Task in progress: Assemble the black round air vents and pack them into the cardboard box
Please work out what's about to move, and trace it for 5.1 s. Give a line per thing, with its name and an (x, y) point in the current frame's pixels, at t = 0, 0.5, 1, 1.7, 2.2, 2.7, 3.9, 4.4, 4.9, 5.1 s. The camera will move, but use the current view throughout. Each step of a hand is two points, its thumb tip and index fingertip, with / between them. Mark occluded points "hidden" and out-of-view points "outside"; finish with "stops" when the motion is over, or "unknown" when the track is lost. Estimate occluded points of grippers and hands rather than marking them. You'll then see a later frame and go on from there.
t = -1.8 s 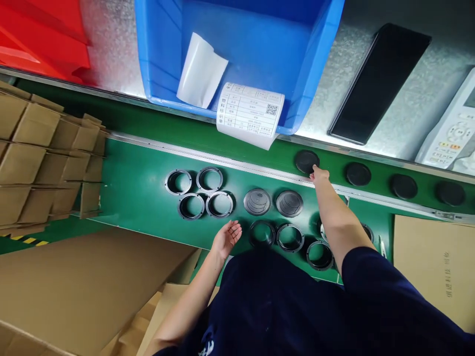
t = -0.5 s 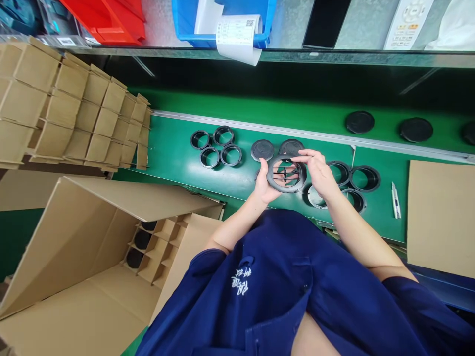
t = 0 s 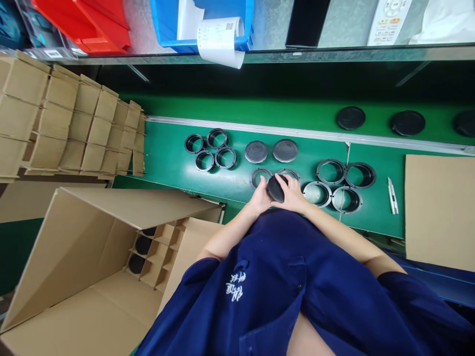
black round vent cover: (276, 188) (287, 178) (286, 183) stops
black round vent cover: (350, 118) (350, 118) (343, 113) (280, 157) (268, 175) (264, 178) (259, 182) stops
black round vent cover: (407, 123) (407, 123) (407, 123) (407, 123) (407, 123) (407, 123) (407, 123) (377, 113) (266, 156) (263, 164)
left hand: (262, 176)/(276, 180) (249, 179)/(257, 182) (256, 170)/(260, 170) (262, 147)/(269, 140) (243, 165)/(261, 157) (237, 170)/(258, 165) (228, 184)/(232, 183) (257, 152)/(256, 154) (247, 141)/(262, 134) (235, 151)/(257, 144)
right hand: (272, 202)/(277, 174) (273, 182)/(277, 165) (352, 99)/(349, 109) (284, 170)/(285, 176) (274, 171)/(266, 170) (275, 175)/(262, 170) (269, 153)/(272, 142) (380, 90)/(367, 109) (280, 152)/(278, 157) (272, 155)/(265, 152)

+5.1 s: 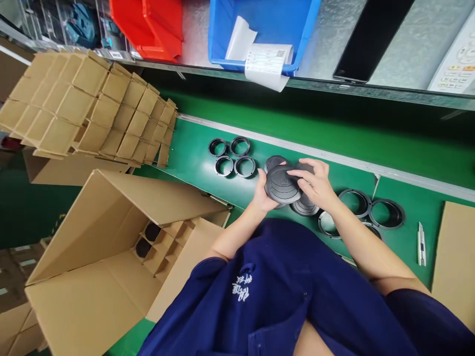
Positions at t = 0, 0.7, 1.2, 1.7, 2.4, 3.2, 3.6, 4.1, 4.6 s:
black round vent cover: (284, 183) (268, 182) (249, 169) (248, 171) (248, 178) (252, 181) stops
black round vent cover: outside outside outside outside outside (354, 157) (287, 189) (249, 192) (245, 188)
left hand: (260, 167)/(283, 164) (241, 171)/(263, 168) (225, 178)/(238, 177) (229, 191)/(233, 192) (246, 178)/(236, 173) (325, 162)/(318, 151) (270, 165)/(294, 166) (227, 173)/(247, 169) (218, 171)/(241, 168)
right hand: (299, 180)/(290, 174) (268, 187)/(262, 172) (242, 184)/(242, 159) (234, 177)/(235, 161) (441, 159)/(432, 165) (352, 174)/(342, 179) (304, 189)/(297, 179) (235, 180)/(237, 177) (239, 173)/(238, 173)

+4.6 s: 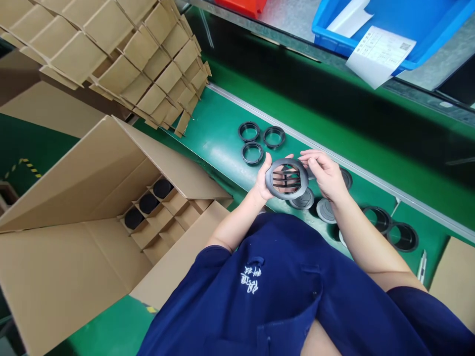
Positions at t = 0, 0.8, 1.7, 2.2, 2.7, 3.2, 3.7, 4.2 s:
black round vent cover: (278, 174) (278, 174) (278, 174) (286, 176) (199, 242) (141, 236) (153, 235) (143, 232)
black round vent cover: (286, 179) (282, 179) (272, 134) (265, 164) (256, 207) (153, 227) (162, 220) (160, 217)
left hand: (269, 154)/(295, 157) (273, 159)/(291, 166) (257, 172)/(257, 174) (290, 189)/(292, 167) (217, 244)/(189, 237) (150, 235)/(127, 235) (157, 230)/(145, 228) (148, 224)/(138, 227)
right hand: (310, 160)/(300, 161) (280, 194)/(277, 172) (261, 137)/(265, 120) unknown

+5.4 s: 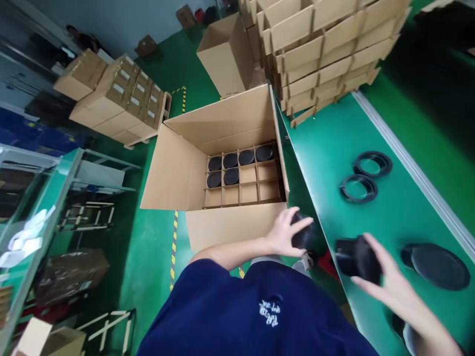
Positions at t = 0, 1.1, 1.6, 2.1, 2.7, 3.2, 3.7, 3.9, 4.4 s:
black round vent cover: (416, 338) (416, 338) (416, 338) (443, 329) (334, 273) (224, 194) (228, 197) (226, 196) (234, 191)
black round vent cover: (303, 230) (251, 175) (248, 169) (247, 173) stops
black round vent cover: (438, 267) (438, 267) (438, 267) (432, 252) (299, 223) (213, 197) (218, 200) (217, 200) (219, 194)
black round vent cover: (361, 259) (264, 170) stops
left hand: (314, 258)/(324, 228) (252, 177)/(252, 169) (252, 173)/(246, 166) (404, 267)/(427, 248) (302, 244)/(305, 212) (217, 203)/(213, 188) (220, 205)/(218, 193) (218, 205)/(218, 193) (223, 187)/(219, 177)
right hand: (348, 270)/(361, 231) (258, 171)/(267, 163) (288, 213)/(289, 210) (406, 313)/(466, 315) (322, 276)/(337, 247) (226, 203)/(222, 186) (228, 206)/(226, 196) (228, 204)/(226, 194) (245, 209)/(248, 203)

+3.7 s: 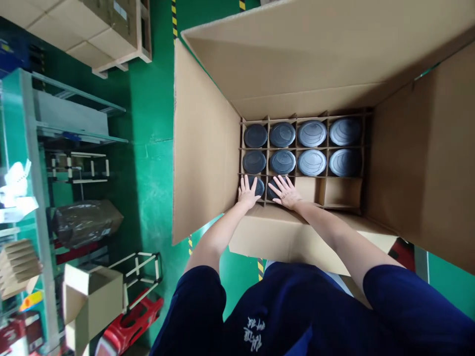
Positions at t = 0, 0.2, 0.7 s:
black round vent cover: (276, 191) (275, 190) (327, 213)
black round vent cover: (254, 187) (251, 188) (266, 188)
left hand: (258, 197)/(254, 179) (257, 196)/(254, 179) (275, 181)/(267, 162)
right hand: (272, 200)/(267, 185) (273, 198)/(269, 183) (340, 243)/(335, 226)

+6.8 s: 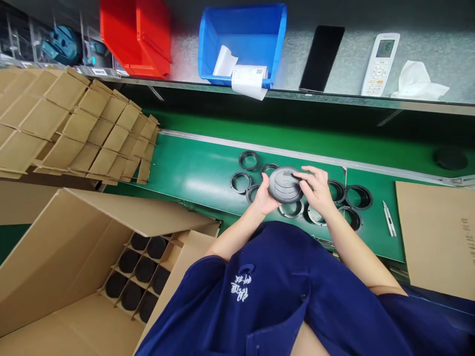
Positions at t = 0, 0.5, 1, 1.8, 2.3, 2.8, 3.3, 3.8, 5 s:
black round vent cover: (286, 185) (270, 190) (262, 190) (246, 167) (246, 156) (250, 153) stops
left hand: (266, 170)/(289, 174) (250, 176)/(273, 177) (240, 178)/(265, 179) (227, 178)/(238, 177) (218, 196)/(226, 195) (251, 178)/(257, 178) (331, 243)/(334, 241) (349, 269)/(346, 263) (293, 240)/(294, 240)
right hand: (302, 183)/(295, 175) (282, 189)/(275, 179) (278, 178)/(267, 180) (240, 180)/(243, 159) (234, 155)/(238, 144) (290, 178)/(297, 170) (448, 317)/(443, 318) unknown

